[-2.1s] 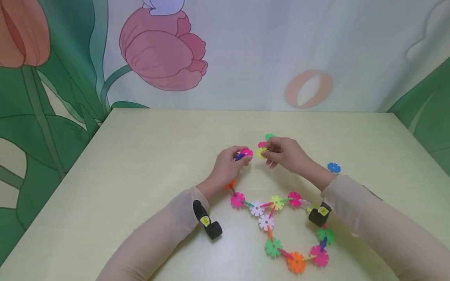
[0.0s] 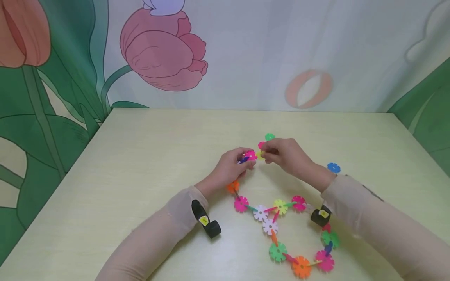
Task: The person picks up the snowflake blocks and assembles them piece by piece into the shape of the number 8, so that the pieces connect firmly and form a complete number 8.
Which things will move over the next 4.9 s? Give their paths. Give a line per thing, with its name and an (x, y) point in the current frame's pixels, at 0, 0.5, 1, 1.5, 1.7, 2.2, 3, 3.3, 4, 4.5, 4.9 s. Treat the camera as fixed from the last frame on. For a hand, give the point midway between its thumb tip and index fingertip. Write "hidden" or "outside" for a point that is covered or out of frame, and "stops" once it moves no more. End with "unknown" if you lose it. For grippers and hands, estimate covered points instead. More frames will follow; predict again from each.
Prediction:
yellow snowflake block: (261, 155) (259, 156) (257, 158) (252, 161) (254, 162) (254, 162) (253, 162) (254, 163) (252, 161) (249, 162) (247, 163)
yellow snowflake block: hidden hidden hidden (274, 147) (274, 146) (271, 150) (263, 159) (262, 161) (258, 158) (256, 158) (255, 161)
right hand: (259, 156) (258, 156) (257, 156) (271, 143) (271, 146) (269, 148) (261, 157) (261, 157) (256, 154) (264, 149) (273, 138)

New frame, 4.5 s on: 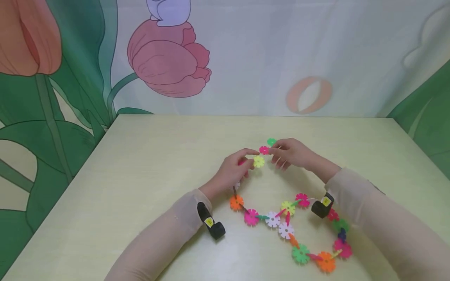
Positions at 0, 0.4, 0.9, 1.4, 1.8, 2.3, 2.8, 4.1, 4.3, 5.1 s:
yellow snowflake block: (259, 162) (258, 165) (258, 165) (259, 166) (258, 165) (256, 163) (258, 164) (257, 160) (254, 159) (247, 164)
green snowflake block: (272, 142) (272, 142) (271, 141) (274, 142) (274, 145) (268, 165) (267, 167) (264, 163) (262, 162) (259, 168)
right hand: (266, 153) (275, 143) (268, 141) (271, 140) (272, 146) (268, 166) (267, 168) (263, 164) (262, 163) (287, 159)

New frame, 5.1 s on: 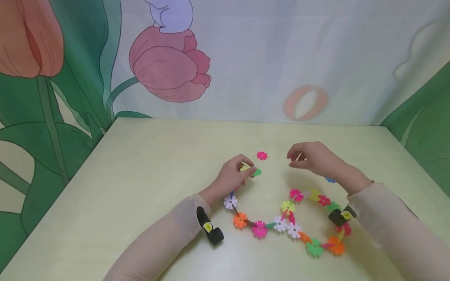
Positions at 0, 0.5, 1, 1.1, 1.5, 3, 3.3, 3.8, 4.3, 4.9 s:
blue snowflake block: (330, 180) (330, 180) (331, 177) (331, 178) (329, 171) (273, 175) (269, 172) (263, 170) (261, 176) (261, 175)
left hand: (253, 166) (253, 169) (254, 169) (254, 169) (255, 168) (258, 169) (256, 166) (258, 167) (258, 174) (257, 173)
right hand: (285, 163) (317, 171) (324, 174) (324, 174) (321, 169) (268, 172) (263, 170) (263, 166) (266, 157) (260, 155)

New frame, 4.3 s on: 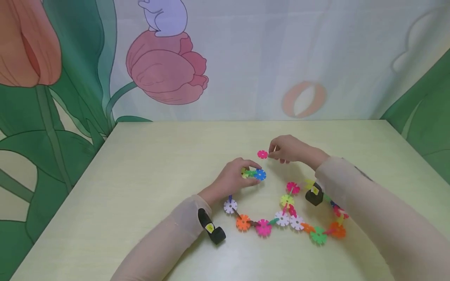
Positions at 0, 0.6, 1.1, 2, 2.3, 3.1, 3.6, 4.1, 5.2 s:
multicolored snowflake block chain: (288, 213) (288, 212) (288, 212) (288, 211) (288, 211) (288, 200) (287, 199) (287, 200) (285, 187)
blue snowflake block: (260, 175) (260, 174) (259, 173) (257, 171) (257, 170) (255, 167) (252, 168) (252, 169) (252, 177)
pink snowflake block: (263, 155) (261, 154) (263, 156) (268, 173) (267, 174) (262, 170) (261, 170) (261, 171) (261, 178)
left hand: (258, 173) (257, 172) (258, 170) (256, 169) (257, 169) (255, 166) (252, 166) (252, 166) (256, 177)
right hand: (266, 156) (260, 154) (261, 154) (268, 174) (266, 176) (262, 173) (267, 171) (277, 182) (274, 179)

